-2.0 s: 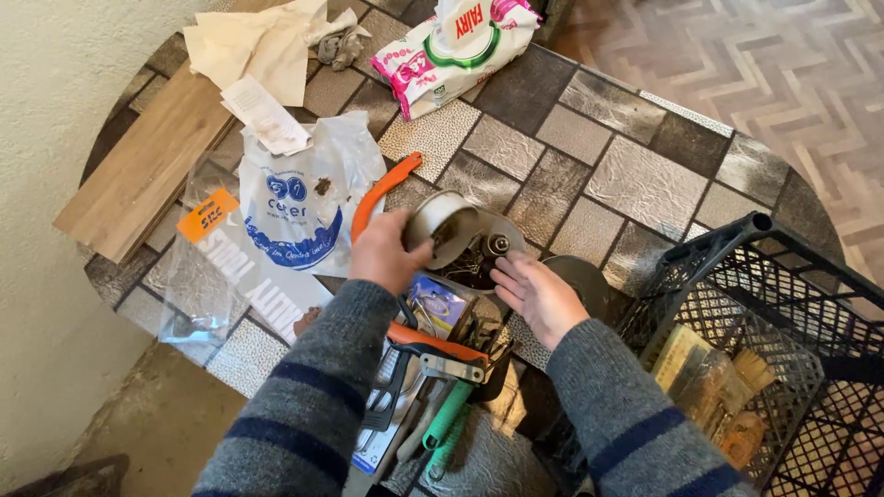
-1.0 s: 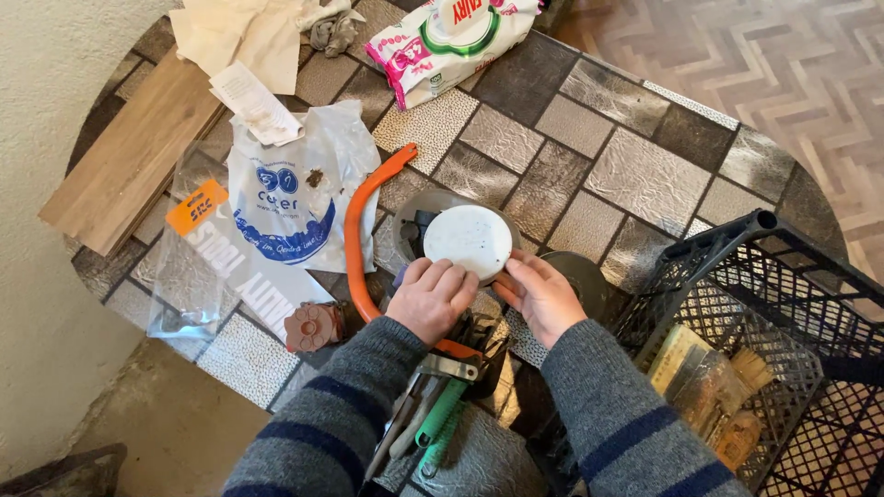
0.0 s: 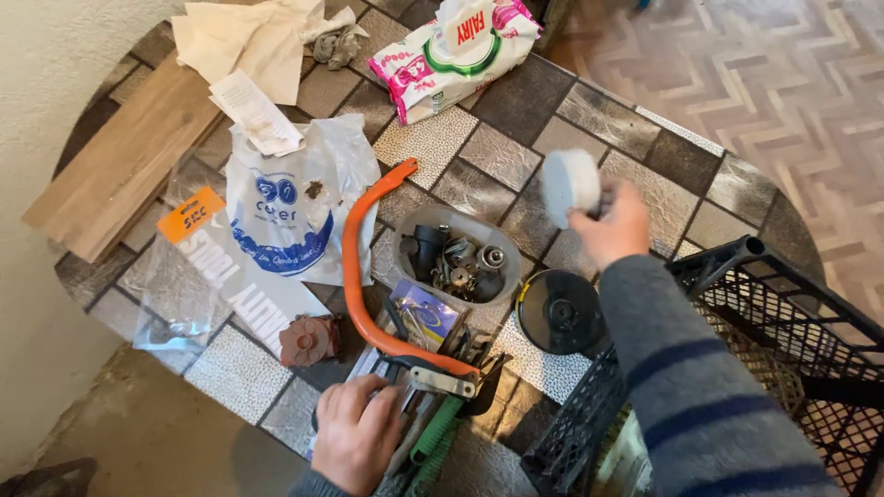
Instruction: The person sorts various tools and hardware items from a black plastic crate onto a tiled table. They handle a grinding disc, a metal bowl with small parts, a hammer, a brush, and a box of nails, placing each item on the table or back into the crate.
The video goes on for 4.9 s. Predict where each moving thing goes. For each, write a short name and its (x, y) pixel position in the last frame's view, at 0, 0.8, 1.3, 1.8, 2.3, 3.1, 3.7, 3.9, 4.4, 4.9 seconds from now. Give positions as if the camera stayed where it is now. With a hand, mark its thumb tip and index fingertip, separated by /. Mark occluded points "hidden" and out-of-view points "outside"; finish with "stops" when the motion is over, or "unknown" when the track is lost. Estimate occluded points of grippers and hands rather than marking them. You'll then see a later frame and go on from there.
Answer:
round grey plastic cap: (570, 188) (529, 200) (545, 209) stops
plastic tub of small metal parts: (457, 262) (457, 262) (457, 262) (515, 294) (518, 296) (471, 286) (506, 298) stops
white-handled paintbrush: (726, 398) (726, 398) (726, 398) (726, 398) (726, 398) (726, 398) (762, 409) (766, 399) outside (649, 368)
left hand: (396, 402)/(393, 391) (389, 402)/(386, 384) (428, 272)/(405, 267) (405, 281)/(403, 281) (406, 277)/(411, 279) (400, 282)/(396, 298) (426, 343)/(409, 328) (444, 354)/(438, 336) (689, 458)/(682, 422) (560, 428)/(560, 410)
right hand: (573, 219)/(598, 187) (549, 235)/(535, 216) (730, 296)/(740, 274) outside outside (733, 438)/(763, 436) (732, 405)/(741, 413) (752, 379)/(764, 380) (858, 395)/(853, 367) (839, 444)/(819, 416)

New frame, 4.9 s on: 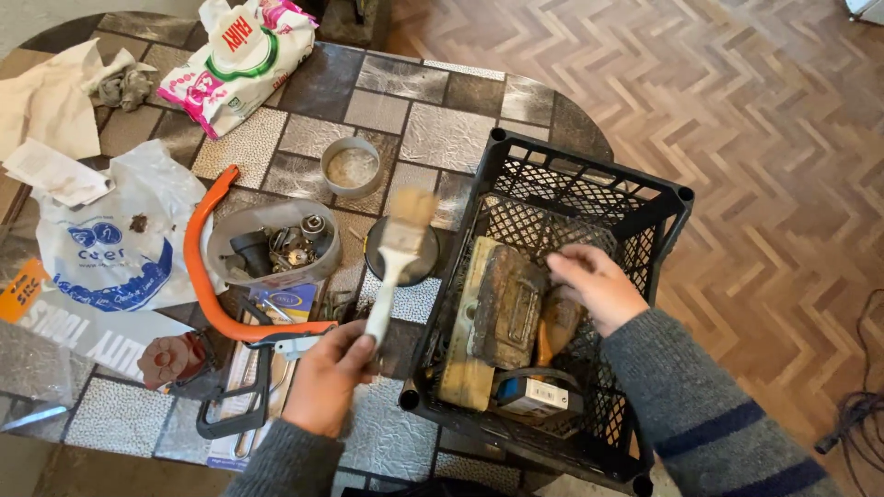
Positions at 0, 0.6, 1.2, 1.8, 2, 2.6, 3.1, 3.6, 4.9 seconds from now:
white-handled paintbrush: (396, 258) (378, 335) (375, 345) (341, 381) (341, 381) (341, 381) (341, 381) (341, 381) hidden
wooden scrub brush: (557, 324) (546, 323) (582, 277) (517, 268) (482, 260) (371, 324) (369, 334) (381, 325) (381, 325)
blue-black pack with white label: (533, 395) (533, 395) (533, 395) (533, 395) (533, 395) (533, 395) (521, 396) (550, 385) (391, 208)
black rubber ring: (539, 388) (539, 388) (539, 388) (539, 388) (539, 388) (539, 388) (525, 394) hidden (387, 233)
rusty metal box of nails: (510, 308) (510, 308) (510, 308) (510, 308) (510, 308) (510, 308) (510, 308) (510, 308) (497, 294)
left hand: (371, 342)/(378, 329) (355, 402)/(362, 394) (356, 411)/(347, 397) (465, 357)/(444, 316) (443, 343)/(432, 324) (353, 382)/(358, 370) (362, 397)/(345, 383) (342, 392)/(317, 372) (379, 214)/(374, 211)
right hand: (550, 258)/(557, 247) (536, 321)/(582, 299) (576, 264)/(619, 234) (531, 243)/(550, 204) (487, 247)/(514, 207) (575, 302)/(582, 270) (548, 410)/(541, 384) (587, 398)/(570, 373) (456, 313)/(497, 286)

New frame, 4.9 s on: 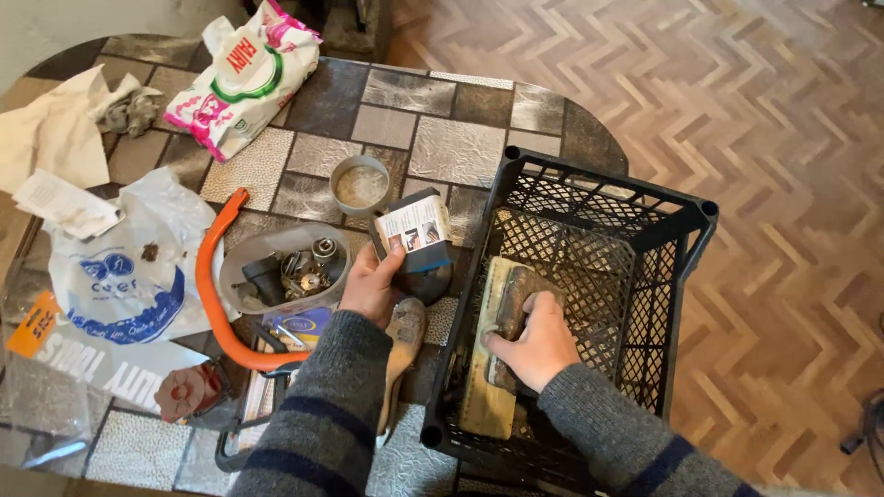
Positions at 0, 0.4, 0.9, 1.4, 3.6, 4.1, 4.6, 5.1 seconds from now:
blue-black pack with white label: (414, 233) (396, 267) (403, 265) stops
black rubber ring: (412, 260) (390, 270) (397, 266) stops
rusty metal box of nails: (525, 318) (566, 339) (578, 346) (584, 349) hidden (544, 346) (568, 334) (596, 289)
flat yellowish rectangular plate: (493, 352) (493, 352) (511, 343) (513, 341) (134, 279) (78, 289) (134, 279) (134, 279)
left hand: (402, 239)/(396, 236) (399, 278)/(380, 289) (501, 352)/(506, 342) (499, 349)/(505, 332) (141, 293)/(129, 275) (170, 290)/(140, 262) (500, 389)/(497, 345) (500, 391)/(505, 360)
right hand: (486, 342)/(526, 311) (586, 353)/(607, 323) (623, 368)/(635, 333) (624, 371)/(640, 335) unknown

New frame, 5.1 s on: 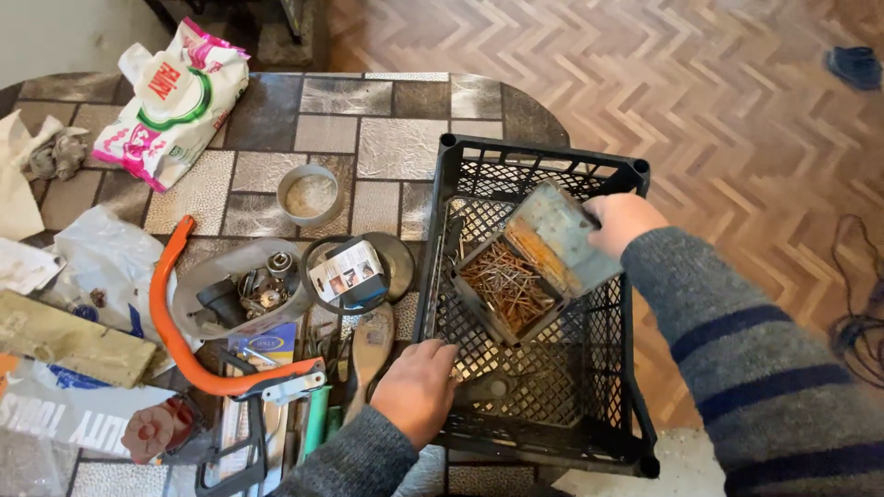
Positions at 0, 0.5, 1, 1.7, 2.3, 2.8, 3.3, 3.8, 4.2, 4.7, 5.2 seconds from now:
rusty metal box of nails: (532, 266) (559, 240) (555, 241) (556, 239) (556, 222) (539, 221) stops
dark lever handle: (481, 389) (481, 389) (481, 389) (481, 389) (481, 389) (467, 390) (467, 321) (467, 241) (464, 265) stops
brass valve with blue handle: hidden hidden hidden (437, 385) (437, 385) (437, 385) (437, 385) (437, 385) (437, 385) (446, 329) (457, 263)
left hand: (453, 381)/(455, 350) (461, 380)/(469, 378) (414, 345)/(407, 322) (423, 360)/(409, 349) (411, 363)/(404, 348) stops
right hand: (594, 235)/(587, 213) (611, 182)/(581, 168) (579, 252)/(559, 235) (542, 273)/(471, 254) (538, 261)/(494, 243) (478, 398)/(471, 373) (477, 351)/(475, 359) (488, 282)/(468, 279) (466, 307)/(468, 311) (439, 391)/(429, 386) (463, 269)/(455, 258)

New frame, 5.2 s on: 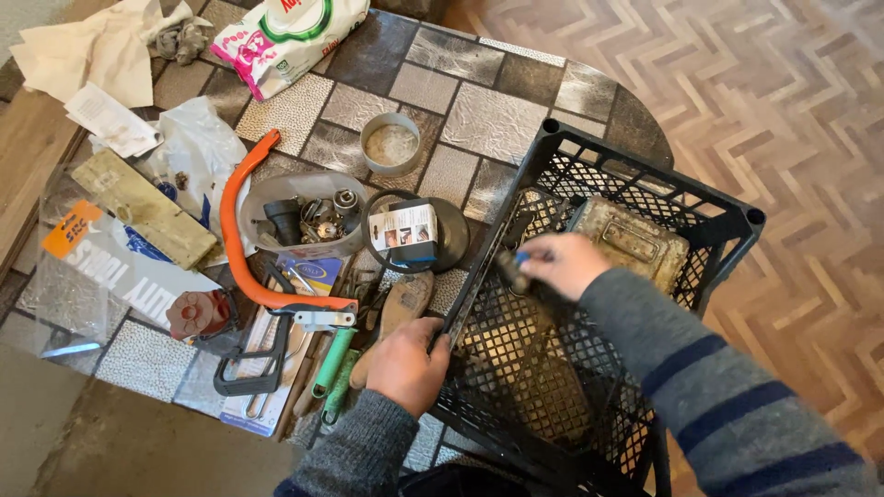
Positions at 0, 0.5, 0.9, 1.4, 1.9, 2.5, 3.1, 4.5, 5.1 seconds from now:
blue-black pack with white label: (405, 232) (405, 232) (405, 232) (405, 232) (405, 232) (405, 232) (405, 232) (438, 183) (550, 217)
rusty metal box of nails: (630, 246) (630, 246) (575, 248) (607, 264) (620, 258) stops
brass valve with blue handle: (521, 261) (539, 184) (539, 182) (579, 228) (563, 382) hidden hidden (618, 315) (618, 315)
left hand: (446, 338)/(440, 325) (442, 334)/(437, 320) (440, 337)/(436, 323) (439, 343)/(435, 328) (440, 348)/(436, 334) (441, 346)/(435, 330) (439, 338)/(435, 327) (432, 183)/(419, 167) (541, 210)/(535, 192)
right hand: (523, 268)/(518, 254) (556, 192)/(549, 187) (554, 184)/(549, 173) (597, 233)/(583, 216) (574, 383)/(566, 383) (613, 327)/(604, 328) (610, 320)/(608, 313) (614, 360)/(628, 334) (612, 363)/(628, 334)

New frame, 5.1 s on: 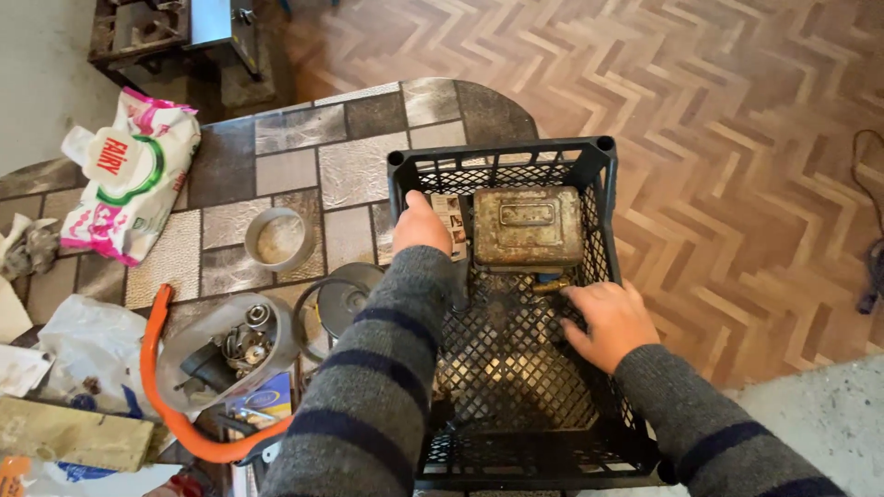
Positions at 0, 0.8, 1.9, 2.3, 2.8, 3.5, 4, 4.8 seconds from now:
black rubber ring: (336, 320) (336, 320) (336, 320) (336, 320) (351, 321) (426, 248) (457, 236) (445, 231)
left hand: (432, 223)/(420, 209) (446, 239)/(443, 212) (435, 235)/(434, 215) (300, 291)/(308, 278) (304, 295)/(318, 289) (372, 218)/(378, 217) (426, 193)/(428, 198) (358, 414)/(349, 412)

